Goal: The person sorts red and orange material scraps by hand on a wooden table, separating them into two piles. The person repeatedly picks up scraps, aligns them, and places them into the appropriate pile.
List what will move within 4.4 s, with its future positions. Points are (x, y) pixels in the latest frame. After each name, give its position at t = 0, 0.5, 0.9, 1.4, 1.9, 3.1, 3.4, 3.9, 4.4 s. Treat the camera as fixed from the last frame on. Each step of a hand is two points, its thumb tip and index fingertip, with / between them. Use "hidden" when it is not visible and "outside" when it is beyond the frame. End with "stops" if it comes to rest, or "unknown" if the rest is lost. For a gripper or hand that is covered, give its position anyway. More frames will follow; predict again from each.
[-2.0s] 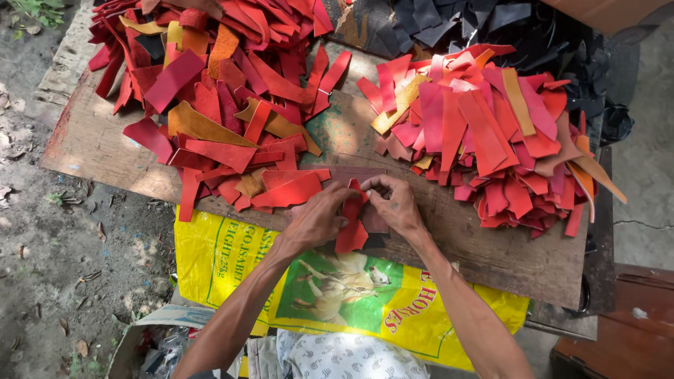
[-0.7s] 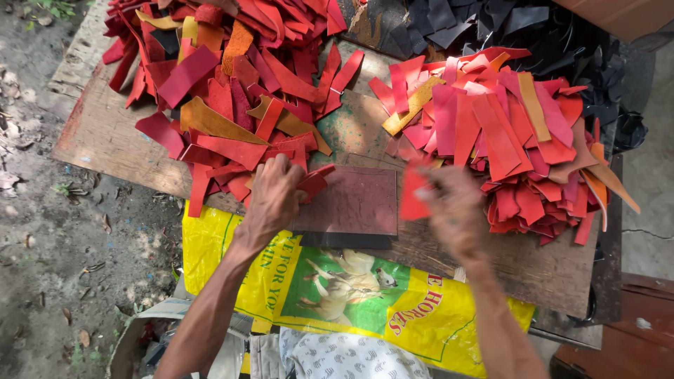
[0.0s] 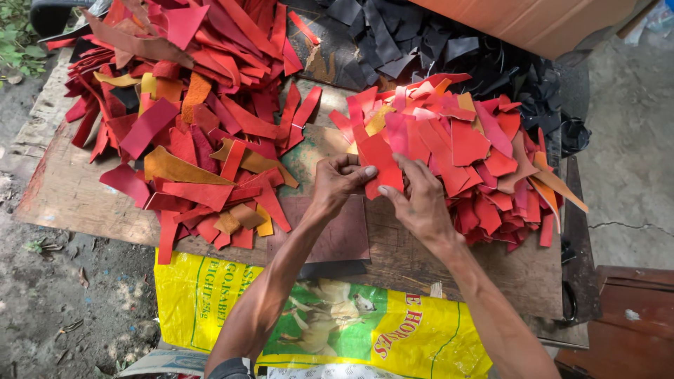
broad red leather scrap: (381, 166) (437, 132) (459, 129) stops
flared red leather scrap: (361, 139) (372, 151) (364, 158) stops
tapered red strip with white mark: (302, 117) (302, 117) (302, 117) (291, 94) (308, 174) (325, 236) stops
long pointed red strip: (289, 114) (289, 114) (289, 114) (292, 150) (295, 186) (312, 240) (309, 240) (313, 243) (310, 234)
left hand: (370, 168)/(368, 166) (365, 155)/(369, 154) (330, 141)/(311, 116) (289, 120)/(283, 102) (301, 175)/(304, 174) (312, 238)/(303, 241) (303, 233)/(298, 237) (322, 220)/(307, 212) (313, 214)/(308, 211)
right hand: (387, 188)/(398, 157) (455, 154)/(458, 135) (440, 172)/(444, 155) (355, 201)/(350, 184) (329, 192)/(329, 177) (333, 252)/(339, 244) (336, 247)/(341, 244) (334, 245)/(338, 243) (356, 235)/(359, 228)

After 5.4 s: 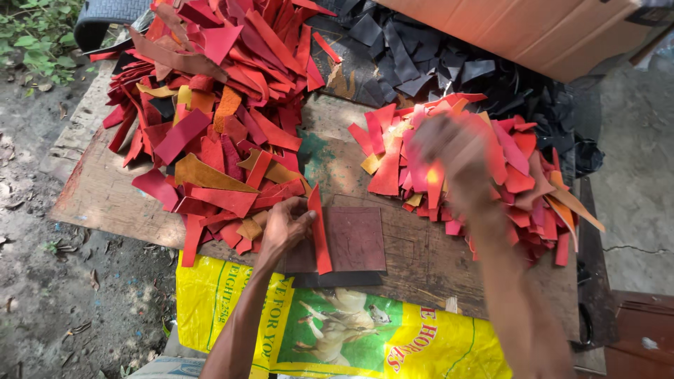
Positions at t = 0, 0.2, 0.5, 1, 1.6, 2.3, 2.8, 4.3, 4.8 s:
long pointed red strip: (319, 230) (341, 212) (375, 199) (440, 173) stops
long narrow crimson strip: hidden hidden hidden hidden hidden hidden (341, 130) (314, 149) (308, 131)
bunch of red leather strips: hidden hidden hidden (254, 88) (254, 88) (283, 99) (268, 174) (248, 171) (248, 171)
long maroon leather strip: hidden hidden hidden hidden hidden hidden (239, 129) (195, 178) (195, 178)
left hand: (316, 213)/(314, 208) (330, 207)/(327, 206) (315, 163)/(312, 153) (318, 85)/(317, 45) (301, 63)/(294, 46) (290, 118)/(296, 98) (230, 179)/(238, 161) (275, 83)/(259, 66) (247, 75)/(237, 62)
right hand: (442, 134)/(428, 125) (351, 229)/(355, 205) (444, 181)/(457, 159) (341, 204)/(339, 189) (348, 199)/(345, 190) (356, 124)/(362, 110) (332, 112)/(342, 89) (317, 113)/(333, 110) (286, 114)/(297, 107)

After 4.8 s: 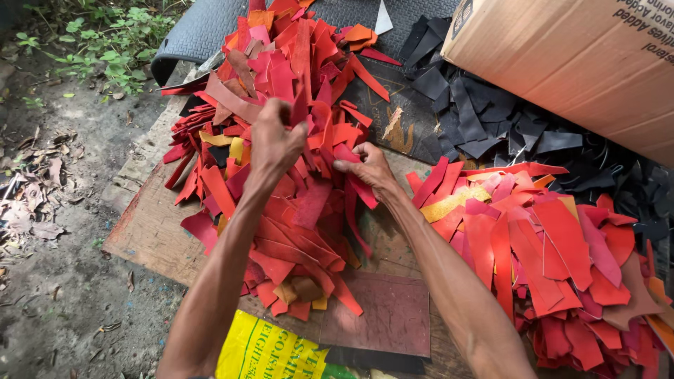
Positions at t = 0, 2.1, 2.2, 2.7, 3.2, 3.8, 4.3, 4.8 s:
long narrow crimson strip: (358, 184) (491, 362) (491, 362) (423, 331) (418, 321) hidden hidden hidden
rectangular crimson scrap: hidden (363, 286) (358, 286) (363, 296) (359, 304) (367, 308) (407, 301) (409, 315)
tapered crimson scrap: hidden (337, 281) (336, 281) (356, 330) (345, 340) (352, 343) (386, 296) (380, 316)
left hand: (301, 129)/(292, 114) (357, 302)/(354, 292) (359, 303)/(354, 297) (370, 310)/(366, 300) (365, 318)/(359, 301) (367, 321)/(366, 302) (392, 305)/(368, 259) (371, 312)/(366, 308)
right hand: (336, 165)/(347, 155) outside (551, 243)/(555, 243) (427, 330)/(428, 310) (418, 322)/(428, 304) outside (408, 323)/(409, 299) (416, 337)/(423, 313)

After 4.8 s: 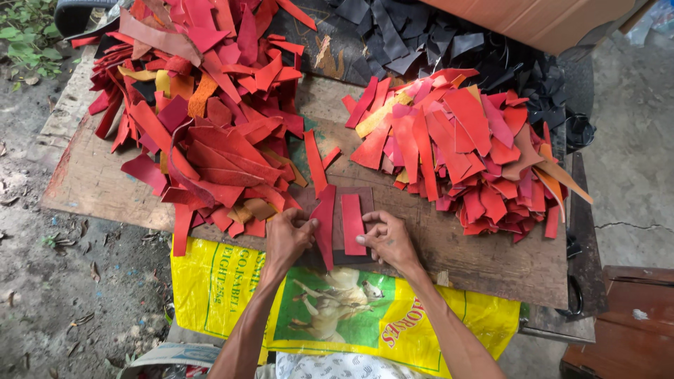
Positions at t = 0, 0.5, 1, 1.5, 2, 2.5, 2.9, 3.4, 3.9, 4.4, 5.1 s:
rectangular crimson scrap: (353, 224) (365, 227) (482, 117) stops
tapered crimson scrap: (324, 224) (354, 231) hidden hidden hidden hidden hidden hidden hidden hidden hidden
narrow orange-red strip: (315, 162) (315, 162) (317, 147) (322, 161) (345, 165) (420, 136) (450, 132) stops
short red leather sliver: (331, 158) (331, 158) (331, 158) (332, 167) (373, 147) (424, 121) (477, 96) hidden hidden hidden hidden
bunch of red leather strips: (229, 156) (229, 156) (229, 156) (229, 156) (229, 156) (229, 156) (229, 156) (229, 156) (219, 174) (273, 130) (289, 179)
long maroon leather strip: (181, 168) (181, 168) (181, 168) (181, 168) (181, 168) (181, 168) (181, 168) (181, 168) (177, 172) (176, 113) (232, 149)
left hand: (316, 221)/(312, 221) (343, 227)/(343, 225) (323, 170)/(318, 157) (317, 174)/(312, 167) (351, 185)/(348, 177) (359, 220)/(351, 202) (269, 234)/(267, 220) (248, 234)/(246, 222) (237, 204)/(188, 185) (235, 164)/(198, 137) (237, 187)/(230, 173)
right hand: (359, 240)/(365, 222) (370, 244)/(370, 231) (478, 146)/(502, 114) (369, 206)/(368, 193) (361, 188)/(356, 180) (428, 128)/(446, 150) (463, 103)/(472, 107) (403, 141)/(385, 145) (248, 197)/(267, 165) (288, 161)/(299, 139) (337, 202)/(337, 198)

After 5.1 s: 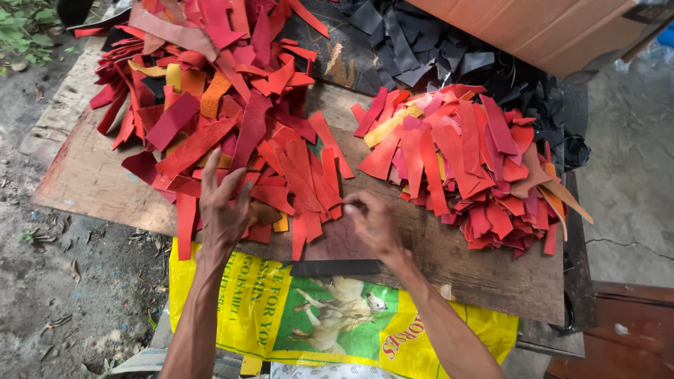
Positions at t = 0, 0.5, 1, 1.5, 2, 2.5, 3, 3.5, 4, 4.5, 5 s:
bunch of red leather strips: (305, 177) (305, 177) (291, 172) (299, 175) (323, 170) (407, 167) (413, 165) (399, 180) (381, 184) (387, 182) (398, 180)
long tapered orange-red strip: hidden hidden hidden hidden (325, 170) (386, 189) (427, 172) (426, 179) (413, 182) (426, 212) (396, 216)
curved red leather strip: hidden hidden hidden hidden hidden hidden hidden (374, 172) (364, 180) (364, 189) (349, 233)
left hand: (250, 184)/(243, 170) (194, 225)/(171, 213) (248, 203)/(241, 198) (293, 193)/(290, 191) (308, 186)/(307, 177) (323, 178)/(314, 174) (387, 166)/(377, 171) (372, 167)/(372, 174) (367, 166)/(378, 166) (368, 175)/(359, 180) (342, 235)/(343, 218)
right hand: (350, 205)/(349, 200) (417, 202)/(428, 186) (303, 194)/(309, 183) (308, 197)/(317, 186) (322, 192)/(331, 176) (391, 199)/(391, 189) (431, 185)/(436, 178) (425, 172)/(403, 174) (398, 189)/(398, 176) (421, 218)/(417, 210) (392, 222)/(386, 210)

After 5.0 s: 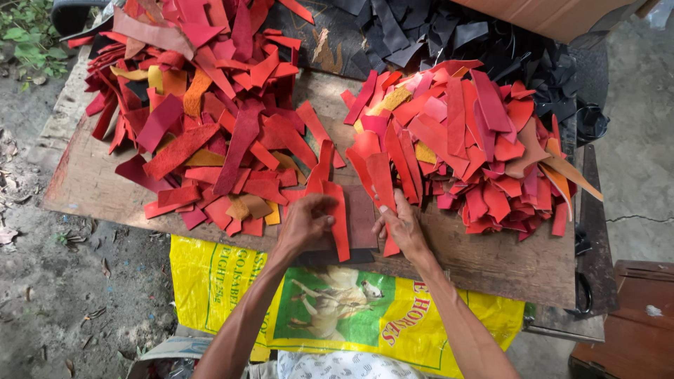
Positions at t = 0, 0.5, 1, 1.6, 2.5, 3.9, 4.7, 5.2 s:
curved red leather strip: (338, 219) (338, 223) (340, 224) (427, 146) hidden hidden hidden hidden
straight red leather strip: (321, 168) (321, 168) (321, 168) (320, 161) (262, 167) (324, 180) (332, 222) (334, 227)
left hand: (331, 221)/(332, 205) (332, 230)/(337, 207) (335, 227)/(338, 206) (328, 179)/(312, 169) (263, 173)/(258, 163) (321, 206)/(319, 183) (333, 255)/(333, 252) (284, 254)/(282, 246)
right hand: (380, 207)/(375, 194) (389, 213)/(381, 203) outside (426, 169)/(447, 137) (330, 160)/(330, 145) (345, 194)/(343, 178) (331, 237)/(334, 206) (333, 260)/(336, 209)

